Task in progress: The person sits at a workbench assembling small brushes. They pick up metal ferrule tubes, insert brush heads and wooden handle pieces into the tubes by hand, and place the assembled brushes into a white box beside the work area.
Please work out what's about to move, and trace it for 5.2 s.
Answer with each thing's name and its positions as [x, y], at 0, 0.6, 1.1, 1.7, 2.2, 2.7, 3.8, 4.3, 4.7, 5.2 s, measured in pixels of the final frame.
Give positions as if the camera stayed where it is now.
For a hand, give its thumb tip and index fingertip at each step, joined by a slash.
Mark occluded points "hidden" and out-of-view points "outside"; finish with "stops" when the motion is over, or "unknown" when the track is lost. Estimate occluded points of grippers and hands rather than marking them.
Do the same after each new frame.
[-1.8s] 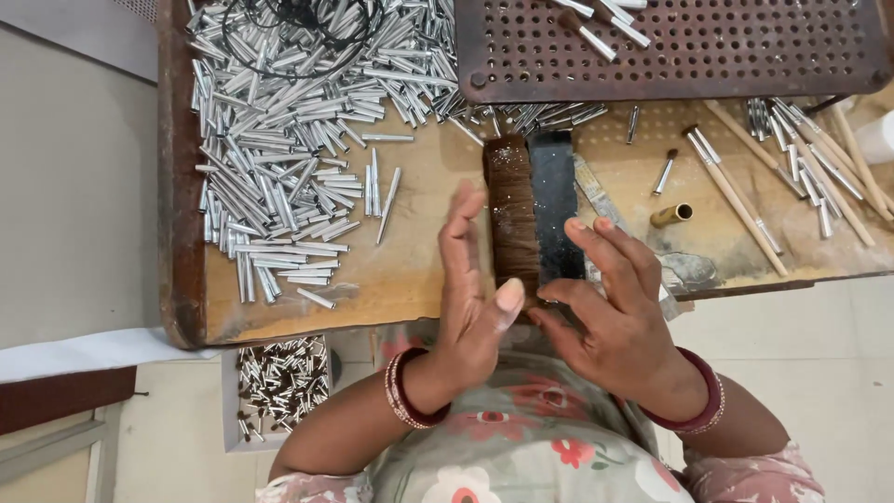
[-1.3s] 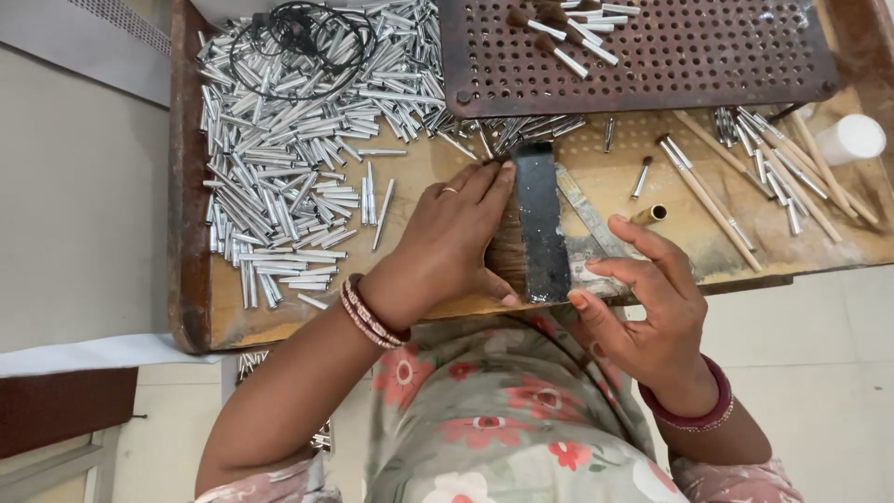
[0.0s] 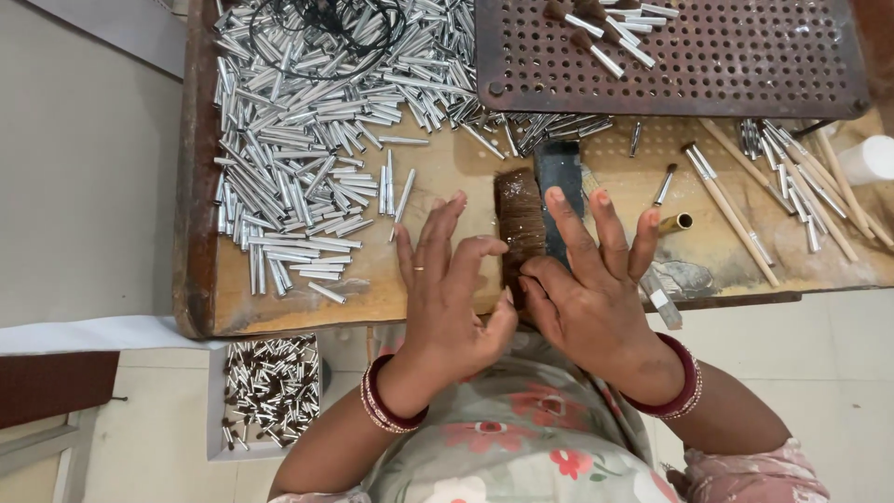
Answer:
small brass cylinder cup: [675, 224] [675, 224] [675, 224] [675, 224] [675, 224] [675, 224] [695, 218] [694, 211] [681, 208] [681, 208]
small brown bristle tuft: hidden hidden [583, 312] [693, 213] [689, 223] [690, 208] [686, 214] [681, 208] [684, 212] [686, 278]
left hand: [503, 301]/[496, 247] [510, 290]/[511, 273] [582, 313]/[573, 321] [671, 256]/[707, 144] [664, 226]/[724, 154] [687, 224]/[745, 119] [487, 237]/[477, 219] [488, 237]/[474, 212] [493, 247]/[478, 223] [654, 280]/[657, 247]
right hand: [527, 277]/[532, 268] [539, 272]/[544, 273] [582, 320]/[600, 308] [712, 209]/[703, 208] [695, 219]/[696, 214] [668, 261]/[740, 180] [663, 222]/[685, 212] [655, 221]/[678, 211] [680, 213]/[688, 213] [727, 283]/[711, 274]

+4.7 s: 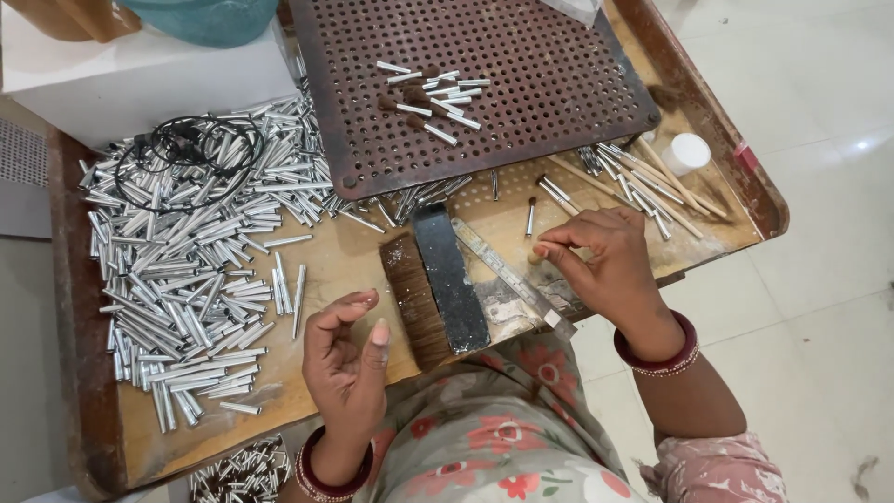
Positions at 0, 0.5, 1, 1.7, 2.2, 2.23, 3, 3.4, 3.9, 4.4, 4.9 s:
silver ferrule tube: [288, 240] [288, 240] [288, 240] [300, 229] [427, 281] [449, 295] [486, 356] [483, 358] [474, 359] [480, 364] [483, 321]
small brown bristle tuft: [542, 249] [545, 312] [535, 344] [561, 318] [531, 330] [526, 334] [508, 353] [499, 357] [500, 351] hidden hidden
left hand: [382, 329]/[361, 311] [506, 327]/[506, 295] [510, 338]/[511, 346] [273, 236]/[280, 222] [386, 319]/[428, 279] [413, 326]/[445, 296] [473, 357]/[471, 345] [473, 360]/[468, 349] [457, 360]/[456, 355] [474, 367]/[475, 355] [405, 327]/[405, 301]
right hand: [538, 251]/[546, 248] [574, 308]/[566, 301] [517, 365]/[520, 321] [575, 317]/[580, 303] [545, 326]/[547, 321] [542, 329]/[544, 324] [521, 347]/[514, 343] [494, 364]/[503, 347] [518, 362]/[520, 329] [524, 442]/[503, 327] [497, 329]/[504, 318]

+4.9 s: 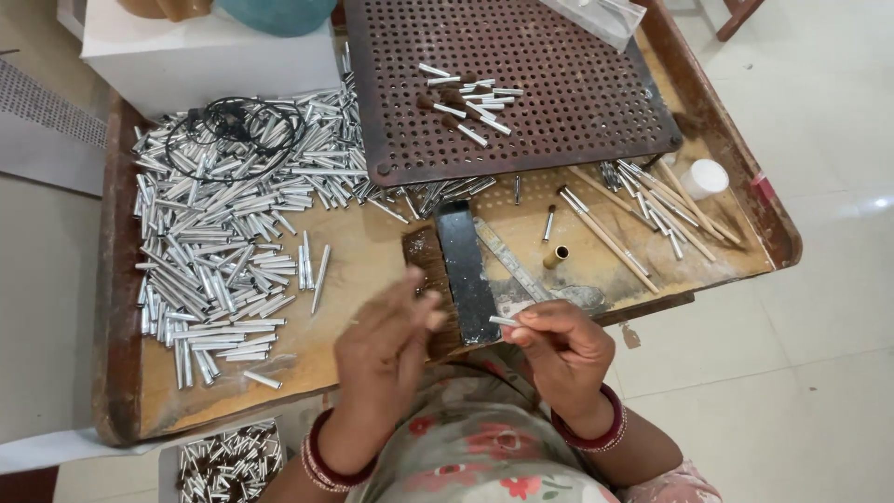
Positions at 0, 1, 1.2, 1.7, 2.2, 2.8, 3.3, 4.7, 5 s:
silver ferrule tube: [506, 321] [447, 311] [450, 314] [458, 318] [516, 368] [512, 377] [521, 366] [586, 385] [529, 395]
small brown bristle tuft: hidden hidden hidden [441, 313] [463, 336] [492, 367] [512, 353] [567, 363] [518, 378]
wooden stick with metal tip: [608, 239] [523, 342] [519, 340] [574, 306] [602, 256] stops
left hand: [431, 319]/[435, 292] [443, 318]/[449, 306] [448, 322]/[451, 311] [459, 323]/[460, 314] [501, 368]/[498, 350] [472, 354]/[480, 359] [516, 376]/[507, 379] [553, 379]/[558, 368] [525, 382]/[529, 382]
right hand: [518, 331]/[526, 321] [538, 350]/[550, 338] [533, 348]/[540, 338] [580, 306]/[586, 300] [520, 377]/[524, 352] [516, 389]/[525, 370] [529, 400]/[539, 393] [589, 373]/[586, 367] [535, 403]/[537, 375]

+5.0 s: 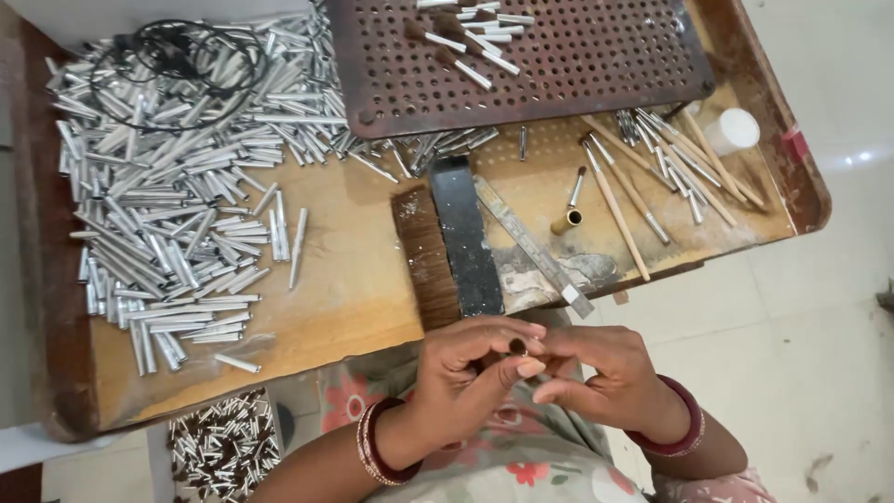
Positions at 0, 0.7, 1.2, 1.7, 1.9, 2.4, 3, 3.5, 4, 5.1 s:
silver ferrule tube: [528, 363] [549, 9] stops
small brown bristle tuft: [517, 347] [531, 31] stops
small brown bristle tuft: hidden hidden hidden [448, 317] [475, 340] [512, 339] [585, 211] [581, 202] [585, 200] [576, 213]
left hand: [529, 362]/[533, 360] [459, 347]/[414, 246] [404, 335]/[381, 293] [432, 322]/[428, 306] [431, 344]/[414, 308] [506, 343]/[503, 351] [564, 220]/[585, 147] [570, 241]/[591, 138] [516, 248]/[509, 203] [394, 267]/[383, 257]
right hand: [536, 377]/[540, 347] [490, 328]/[490, 299] [440, 315]/[450, 308] [458, 300]/[464, 294] [499, 337]/[508, 325] [510, 353]/[519, 335] [598, 201]/[596, 203] [565, 248]/[587, 181] [574, 222]/[621, 167] [547, 218]/[576, 204]

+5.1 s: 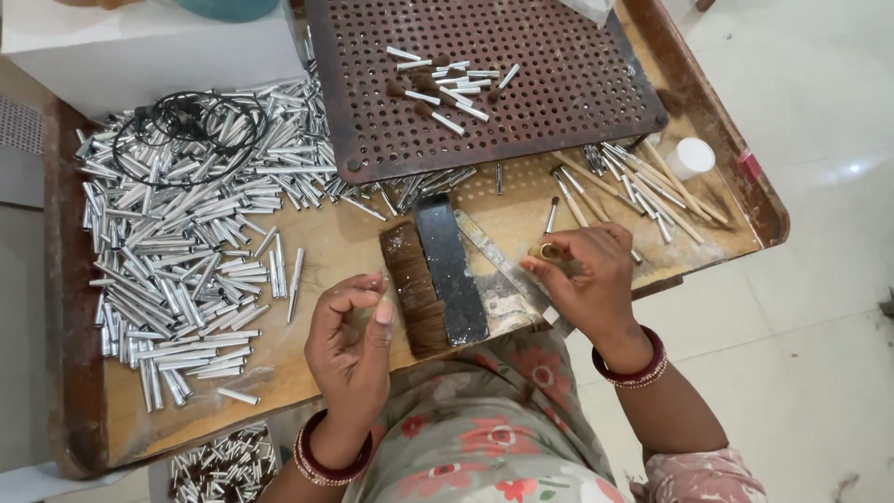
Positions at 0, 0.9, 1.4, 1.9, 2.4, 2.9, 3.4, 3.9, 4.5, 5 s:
small brass cylinder cup: [552, 253] [530, 253] stops
silver ferrule tube: [265, 242] [265, 242] [265, 242] [265, 242] [338, 271] [422, 304] [519, 343] [511, 348] [499, 354] [496, 355]
small brown bristle tuft: [549, 250] [540, 250] [547, 308] [544, 333] [561, 306] [545, 306] [541, 340] [532, 347] hidden hidden
left hand: [385, 308]/[375, 299] [390, 314]/[379, 308] [522, 323]/[524, 300] [520, 330]/[521, 337] [294, 243]/[295, 225] [303, 236]/[303, 222] [493, 345]/[500, 329] [484, 344]/[492, 334] [465, 353]/[478, 344] [491, 359]/[486, 348]
right hand: [524, 256]/[548, 242] [534, 249]/[544, 246] [581, 305]/[571, 299] [521, 352]/[527, 315] [589, 292]/[586, 292] [564, 303]/[566, 294] [560, 333]/[546, 327] [542, 344]/[539, 335] [527, 424]/[524, 328] [554, 451]/[538, 314]

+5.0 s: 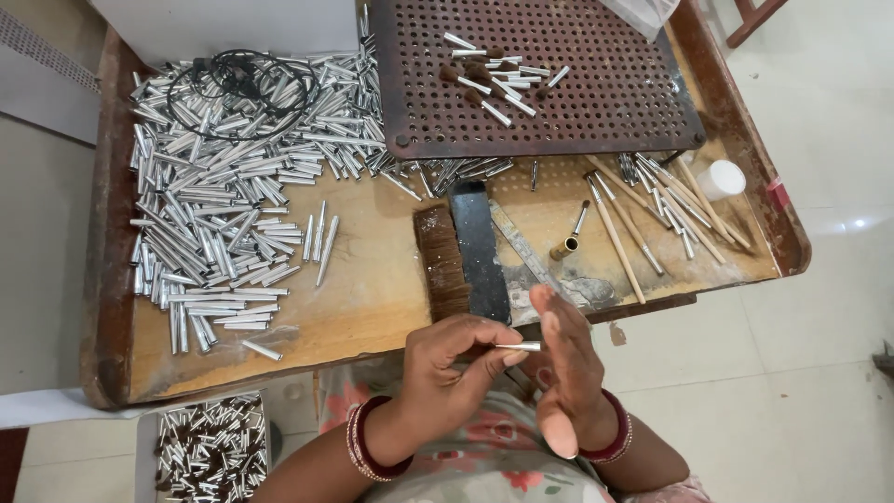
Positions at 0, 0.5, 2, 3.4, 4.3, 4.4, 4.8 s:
silver ferrule tube: [520, 347] [524, 349] [477, 306] [528, 355] [602, 345] [602, 336] [594, 335]
small brown bristle tuft: hidden hidden [459, 301] [509, 342] [587, 336] [589, 331] [579, 339]
wooden stick with metal tip: [616, 240] [616, 240] [611, 238] [666, 239] stops
left hand: [513, 350]/[509, 339] [526, 356]/[521, 346] [477, 312]/[481, 300] [496, 331]/[504, 335] [563, 387]/[567, 357] [565, 400]/[563, 379] [552, 389]/[538, 374]
right hand: [572, 443]/[567, 310] [539, 365]/[540, 330] [619, 261]/[624, 253] [534, 365]/[537, 356] [597, 360]/[608, 349] [608, 354]/[610, 343] [603, 363]/[601, 350]

